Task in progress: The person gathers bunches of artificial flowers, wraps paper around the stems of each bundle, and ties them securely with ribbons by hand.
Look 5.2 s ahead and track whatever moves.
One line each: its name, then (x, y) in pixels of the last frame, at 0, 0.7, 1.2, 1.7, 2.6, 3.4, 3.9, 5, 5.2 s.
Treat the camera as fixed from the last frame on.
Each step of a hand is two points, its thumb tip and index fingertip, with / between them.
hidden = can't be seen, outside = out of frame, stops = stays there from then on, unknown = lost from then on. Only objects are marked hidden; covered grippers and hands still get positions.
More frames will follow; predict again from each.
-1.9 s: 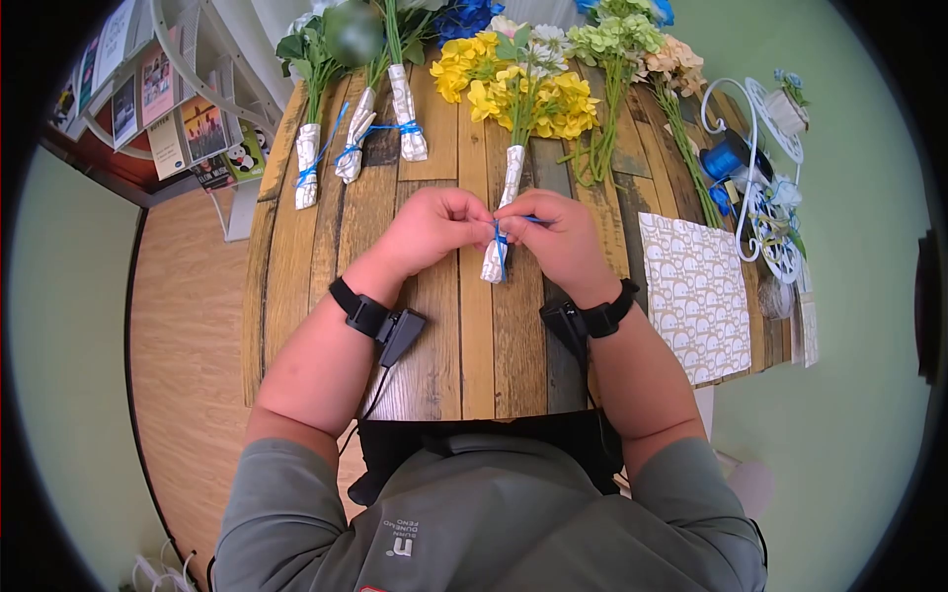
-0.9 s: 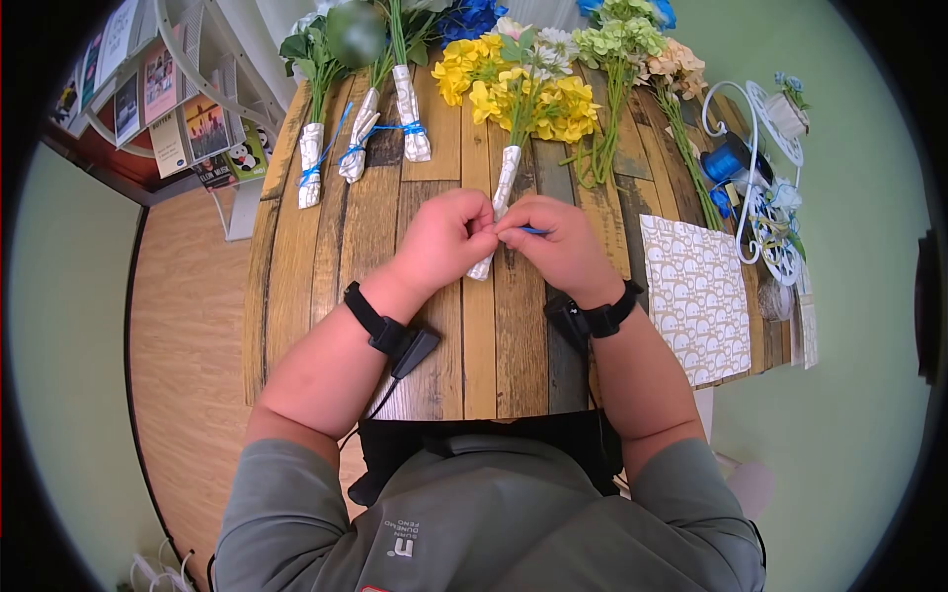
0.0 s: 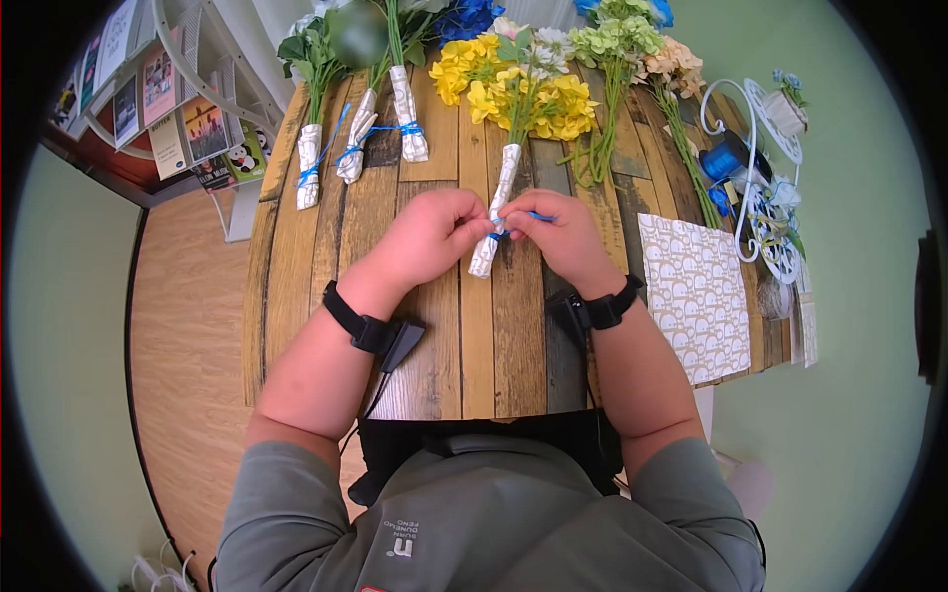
thin blue ribbon: (496, 234) (507, 215) (509, 229) (492, 221) (508, 230) (506, 215) (513, 210) (507, 220) (505, 222)
left hand: (485, 226)/(477, 225) (477, 204)/(474, 215) (484, 195)/(483, 211) (498, 219)/(492, 224) (500, 232)/(499, 221) (490, 219)/(486, 217) (493, 221)/(489, 220) stops
right hand: (509, 218)/(503, 219) (533, 199)/(525, 195) (529, 192)/(522, 208) (512, 216)/(510, 223) (511, 214)/(507, 222) (510, 211)/(506, 210) (512, 213)/(511, 209) (509, 215)/(507, 214) (510, 213)/(505, 215)

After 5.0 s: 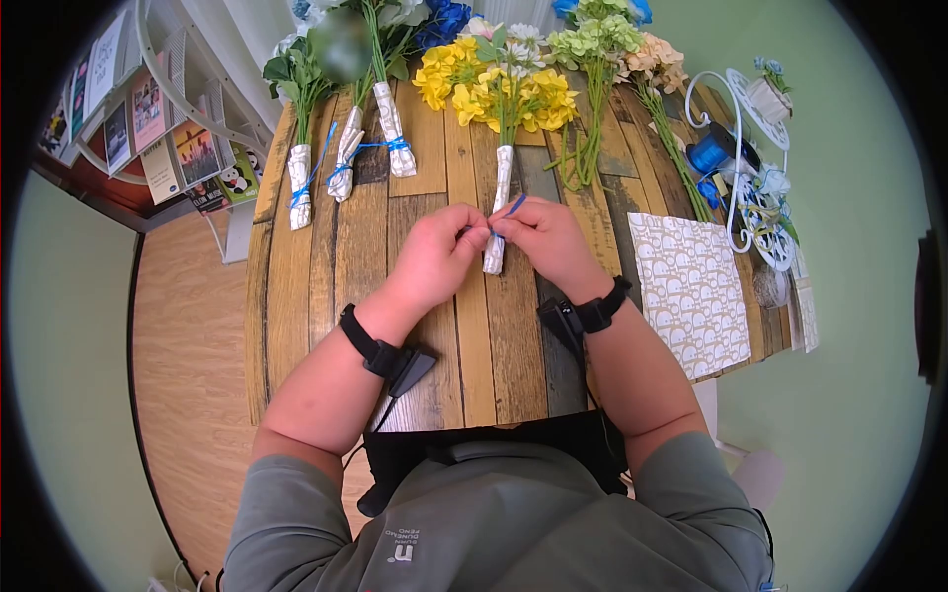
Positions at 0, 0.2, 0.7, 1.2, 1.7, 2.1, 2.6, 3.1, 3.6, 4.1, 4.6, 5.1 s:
left hand: (482, 231)/(479, 233) (479, 232)/(475, 235) (463, 237)/(458, 239) (484, 238)/(484, 217) (481, 230)/(486, 229) (486, 231)/(494, 225) (485, 237)/(490, 234) (494, 236)/(496, 237) stops

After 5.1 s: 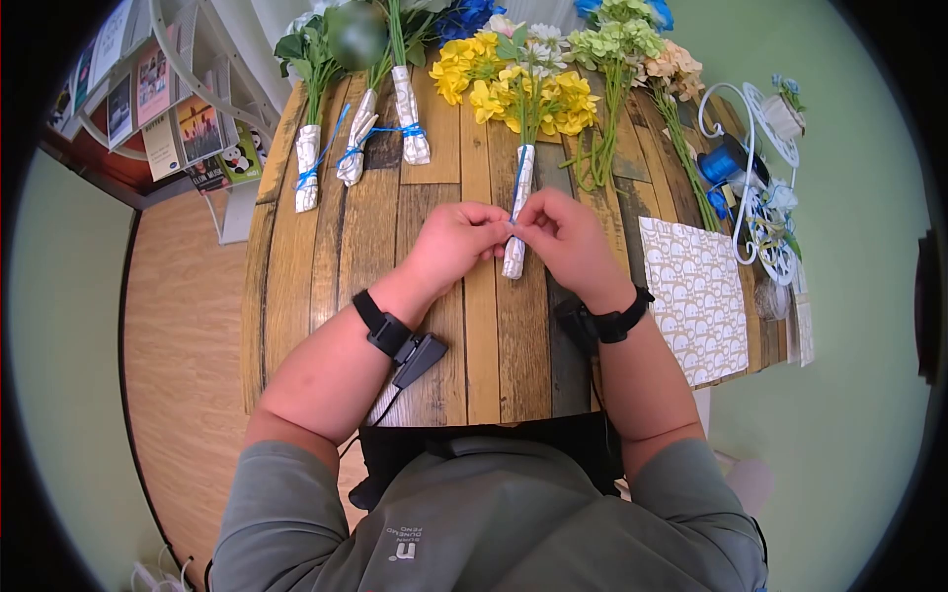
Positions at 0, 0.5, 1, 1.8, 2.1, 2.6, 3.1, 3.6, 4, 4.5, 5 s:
thin blue ribbon: (514, 223) (517, 234) (518, 242) (516, 252) (516, 253) (515, 251) (512, 253) (525, 248) (531, 247) (528, 249) (512, 249)
left hand: (508, 226)/(515, 230) (509, 227)/(516, 229) (512, 238)/(507, 235) (512, 247)/(509, 240) (514, 247)/(510, 240) (514, 245)/(512, 238) (513, 247)/(511, 240) (508, 245)/(504, 241) (495, 245)/(491, 243) (486, 237)/(479, 237) (462, 187)/(463, 197)
right hand: (520, 227)/(524, 221) (524, 226)/(514, 218) (529, 232)/(531, 236) (522, 254)/(526, 257) (525, 246)/(526, 251) (520, 256)/(525, 253) (526, 253)/(523, 254) (539, 251)/(534, 241) (542, 252)/(545, 252) (541, 257)/(546, 256) (542, 229)/(538, 234)

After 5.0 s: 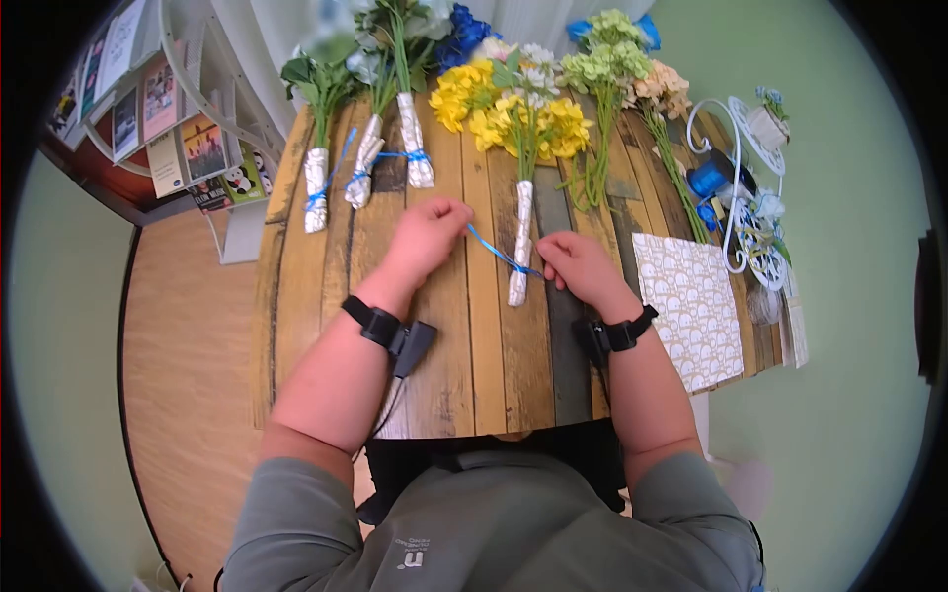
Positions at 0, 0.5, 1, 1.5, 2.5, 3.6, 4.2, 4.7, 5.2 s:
paper-wrapped yellow flower bouquet: (526, 167) (530, 164) (605, 85) (520, 99) stops
thin blue ribbon: (515, 266) (508, 260) (550, 192) (491, 136) (486, 143) stops
green, blue and yellow flower bunch: (607, 101) (607, 101) (607, 101) (607, 101) (603, 95) (647, 28) (607, 17) (655, 46) (582, 7)
left hand: (466, 209)/(467, 219) (472, 216)/(469, 224) (475, 218)/(471, 225) (478, 223)/(475, 227) (477, 222)/(475, 228) (477, 221)/(475, 225) (495, 210)/(505, 189) (608, 145)/(599, 120) (561, 99)/(561, 97)
right hand: (542, 248)/(538, 253) (521, 233)/(535, 242) (584, 172)/(580, 167) (505, 134)/(508, 140) (586, 152)/(604, 158) (635, 96)/(631, 105) (557, 201)/(560, 184) (549, 208)/(549, 182) (506, 239)/(515, 190)

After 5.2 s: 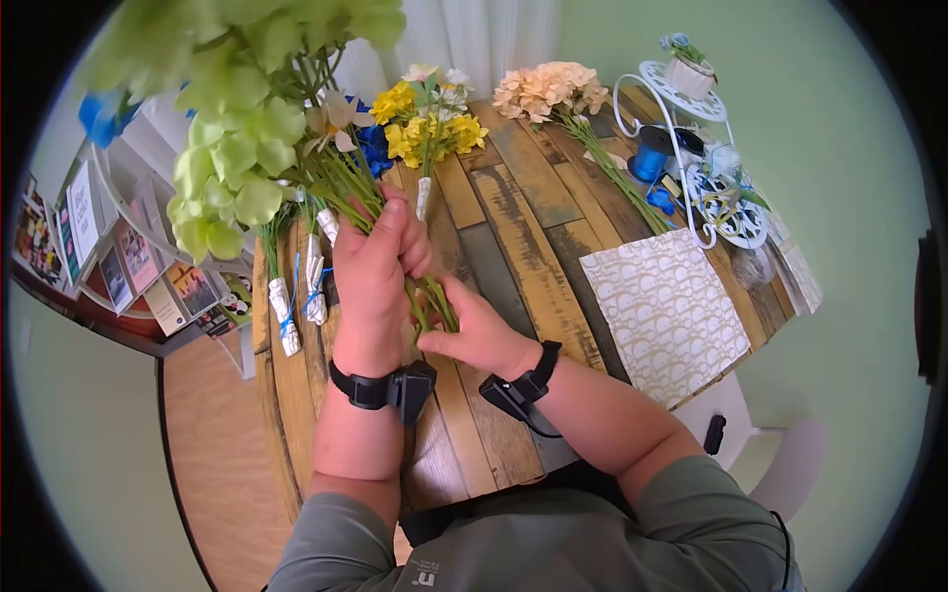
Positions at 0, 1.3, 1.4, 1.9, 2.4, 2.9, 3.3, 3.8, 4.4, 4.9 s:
green, blue and yellow flower bunch: (318, 148) (321, 164) (306, 174) (251, 193) (286, 181) (334, 151) (354, 149) (387, 123) (359, 134) (392, 118)
left hand: (398, 201)/(401, 196) (423, 206)/(418, 188) (418, 204)/(406, 183) (378, 207)/(391, 208) (432, 217)/(427, 199) (456, 219)/(454, 214) (466, 227)/(466, 220) (483, 239)/(482, 227) (472, 232)/(440, 210) (493, 236)/(456, 190)
right hand: (419, 334)/(419, 283) (432, 298)/(435, 297) (433, 296)/(437, 292) (425, 316)/(428, 294) (424, 320)/(427, 317) (426, 324)/(429, 306) (434, 339)/(429, 297) (436, 321)/(436, 308) (437, 306)/(436, 270) (447, 292)/(447, 264)

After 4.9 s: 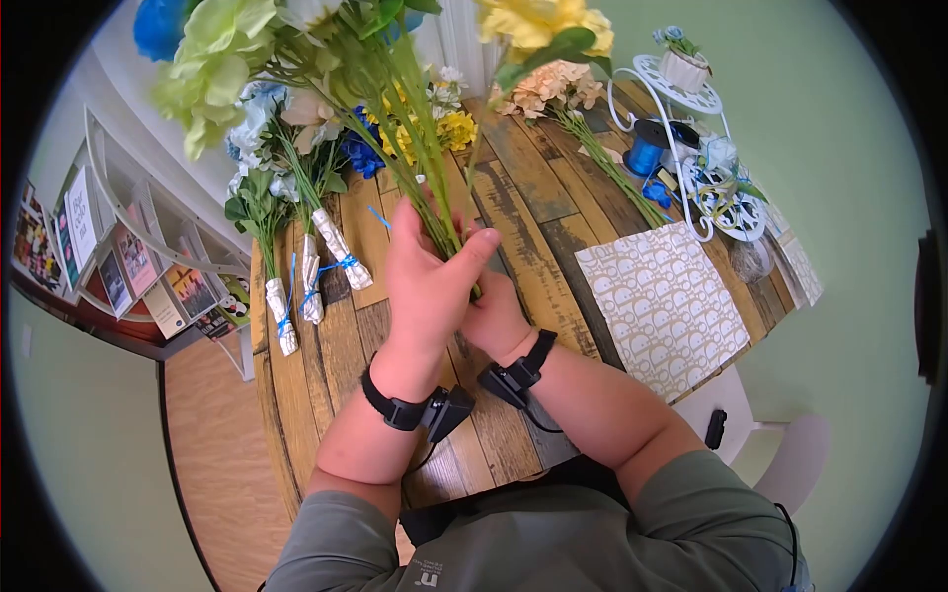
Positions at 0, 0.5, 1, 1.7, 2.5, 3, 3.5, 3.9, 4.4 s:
green, blue and yellow flower bunch: (382, 115) (362, 129) (423, 118) (462, 116) (443, 120) (470, 128) (477, 129) (465, 126) (440, 117)
left hand: (484, 231)/(446, 186) (439, 210)/(439, 209) (468, 223)/(463, 233) (488, 233)/(483, 241) (468, 222)/(471, 244) (486, 235)/(482, 251) (491, 238)/(486, 252) (491, 235)/(487, 253) (470, 223)/(467, 254)
right hand: (441, 288)/(440, 260) (424, 304)/(431, 274) (436, 301)/(439, 294) (429, 304)/(427, 271) (432, 299)/(430, 282) (436, 295)/(436, 275) (433, 291)/(432, 270) (438, 291)/(437, 275) (438, 287)/(437, 262)

